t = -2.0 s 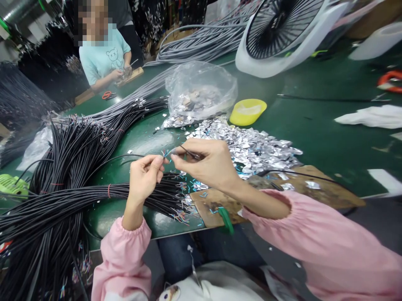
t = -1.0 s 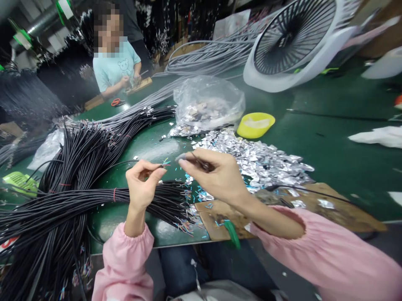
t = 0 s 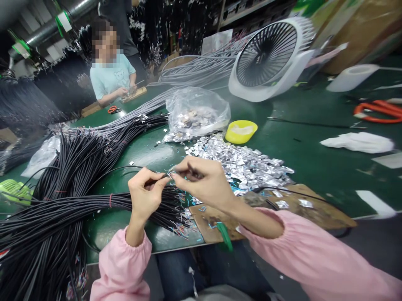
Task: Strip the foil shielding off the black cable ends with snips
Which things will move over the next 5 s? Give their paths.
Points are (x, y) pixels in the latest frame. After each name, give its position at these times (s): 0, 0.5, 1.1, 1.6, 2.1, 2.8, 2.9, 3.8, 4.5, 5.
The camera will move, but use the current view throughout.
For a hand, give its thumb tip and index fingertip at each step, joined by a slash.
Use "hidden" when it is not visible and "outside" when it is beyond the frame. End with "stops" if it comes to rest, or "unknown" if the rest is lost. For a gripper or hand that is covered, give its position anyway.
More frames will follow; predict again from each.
small dark metal snips: (193, 172) (189, 163) (188, 180) (191, 177) (189, 177) (186, 161) (184, 161) (204, 147) (211, 146) (185, 171)
black cable with foil-shielded end: (161, 177) (155, 183) (152, 180) (155, 175) (155, 174) (162, 175) (161, 176) (158, 175) (158, 175) (160, 172)
left hand: (168, 175)/(165, 181) (163, 181)/(159, 186) (155, 178)/(156, 182) (155, 176)/(155, 178) (155, 175)/(160, 184) (165, 174)/(164, 177) (164, 174)/(163, 179) stops
right hand: (173, 174)/(174, 176) (167, 166)/(167, 169) (167, 176)/(156, 178) (170, 172)/(158, 173) (169, 171)/(161, 174) (167, 176)/(171, 170) (165, 173)/(172, 168) (176, 147)/(181, 155) (188, 144)/(190, 147) (177, 169)/(164, 162)

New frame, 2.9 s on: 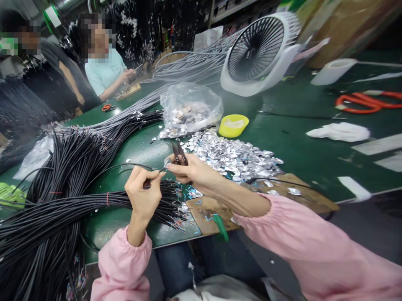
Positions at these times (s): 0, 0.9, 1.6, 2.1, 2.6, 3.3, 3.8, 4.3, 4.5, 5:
small dark metal snips: (180, 156) (199, 141) (206, 140) (181, 166) (207, 141) (189, 156) (187, 154) (193, 160) (186, 162) (194, 155)
black cable with foil-shielded end: (158, 172) (155, 171) (155, 171) (156, 168) (159, 170) (160, 171) (157, 170) (159, 169) (146, 163) (154, 167)
left hand: (160, 170)/(160, 175) (156, 169)/(158, 176) (157, 169)/(157, 177) (158, 169)/(159, 176) (160, 170)/(159, 178) (162, 171)/(160, 176) (157, 170)/(160, 178) (161, 169)/(160, 176) (150, 164)/(152, 170) (173, 205)/(177, 204)
right hand: (162, 168)/(169, 164) (172, 142)/(177, 150) (184, 139)/(186, 142) (173, 165)/(160, 158) (180, 140)/(187, 156) (169, 165)/(171, 167) (165, 167)/(159, 161) (166, 165)/(161, 157) (169, 167)/(158, 153) (177, 154)/(166, 150)

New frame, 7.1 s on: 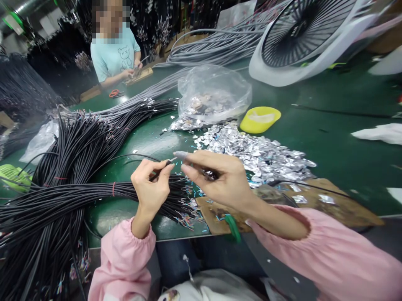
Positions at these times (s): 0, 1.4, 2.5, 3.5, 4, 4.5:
small dark metal snips: (207, 173) (198, 170) (201, 173) (196, 159) (196, 167) (197, 166)
left hand: (171, 164)/(169, 167) (169, 161)/(170, 172) (168, 156)/(162, 175) (164, 161)/(165, 164) (164, 161)/(167, 167) (168, 162)/(168, 167)
right hand: (184, 165)/(170, 162) (182, 165)/(168, 158) (181, 168)/(167, 160) (174, 161)/(172, 144) (174, 161)/(167, 160) (176, 162)/(169, 162)

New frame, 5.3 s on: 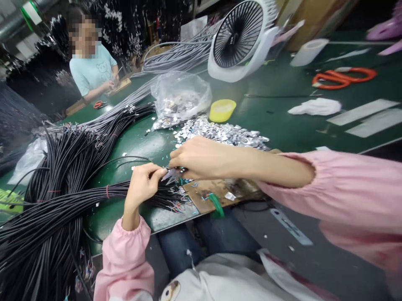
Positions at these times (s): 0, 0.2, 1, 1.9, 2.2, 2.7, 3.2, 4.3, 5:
small dark metal snips: (178, 171) (172, 176) (173, 166) (175, 140) (171, 155) (175, 158) (180, 157) (182, 152) (179, 150)
black cable with foil-shielded end: (163, 171) (162, 176) (150, 159) (153, 164) (146, 161) (146, 161) (149, 163) stops
left hand: (163, 169)/(162, 181) (166, 175)/(165, 187) (150, 158)/(152, 163) (156, 162)/(156, 168) (150, 159)/(151, 165) (150, 161)/(149, 165) (151, 162)/(151, 166) (154, 162)/(155, 168) (156, 160)/(154, 164)
right hand: (181, 168)/(178, 170) (180, 179)/(180, 179) (163, 169)/(171, 175) (154, 154)/(163, 157) (156, 157)/(159, 154) (160, 152)/(157, 157) (161, 156)/(157, 163) (158, 152)/(162, 158) (160, 154)/(163, 158)

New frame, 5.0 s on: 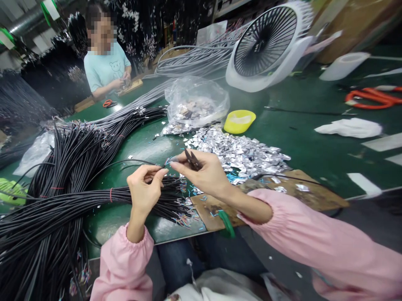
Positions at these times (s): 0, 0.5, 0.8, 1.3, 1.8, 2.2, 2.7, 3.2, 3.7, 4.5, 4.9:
small dark metal snips: (193, 161) (186, 157) (184, 153) (199, 138) (187, 154) (182, 157) (185, 148) (192, 148) (191, 170) (187, 165) (195, 168)
left hand: (166, 168)/(163, 171) (167, 169)/(167, 171) (161, 165)/(165, 172) (162, 163)/(161, 181) (164, 163)/(166, 175) (162, 161)/(163, 176) (164, 163)/(163, 177) (166, 165)/(166, 179) (165, 165)/(162, 172) (167, 169)/(161, 175) (170, 171)/(166, 177)
right hand: (171, 162)/(174, 167) (169, 171)/(172, 168) (165, 163)/(172, 161) (184, 142)/(185, 147) (168, 158)/(168, 162) (169, 162)/(169, 166) (168, 156)/(167, 153) (169, 160)/(169, 152) (174, 166)/(168, 162) stops

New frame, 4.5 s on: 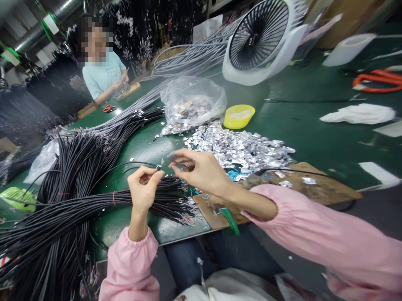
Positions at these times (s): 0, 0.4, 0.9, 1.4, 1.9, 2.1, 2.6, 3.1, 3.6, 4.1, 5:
small dark metal snips: (185, 166) (192, 168) (194, 166) (191, 162) (190, 170) (191, 170) (191, 170) (193, 169) (192, 165) (187, 165) (205, 139)
left hand: (165, 170)/(161, 176) (169, 172)/(166, 179) (170, 173)/(169, 178) (165, 173)/(164, 181) (156, 174)/(158, 179) (157, 175)/(158, 180) (157, 174)/(160, 179) (159, 172)/(162, 177) (165, 173)/(161, 177) (168, 173)/(166, 178) (160, 169)/(163, 176)
right hand: (172, 167)/(166, 160) (170, 168)/(167, 163) (171, 167)/(169, 162) (166, 167)/(176, 170) (170, 168)/(164, 172) (170, 168)/(163, 173) (169, 168)/(164, 171) (170, 166)/(163, 169) (167, 166)/(171, 166) (164, 170)/(176, 170) (185, 136)/(188, 139)

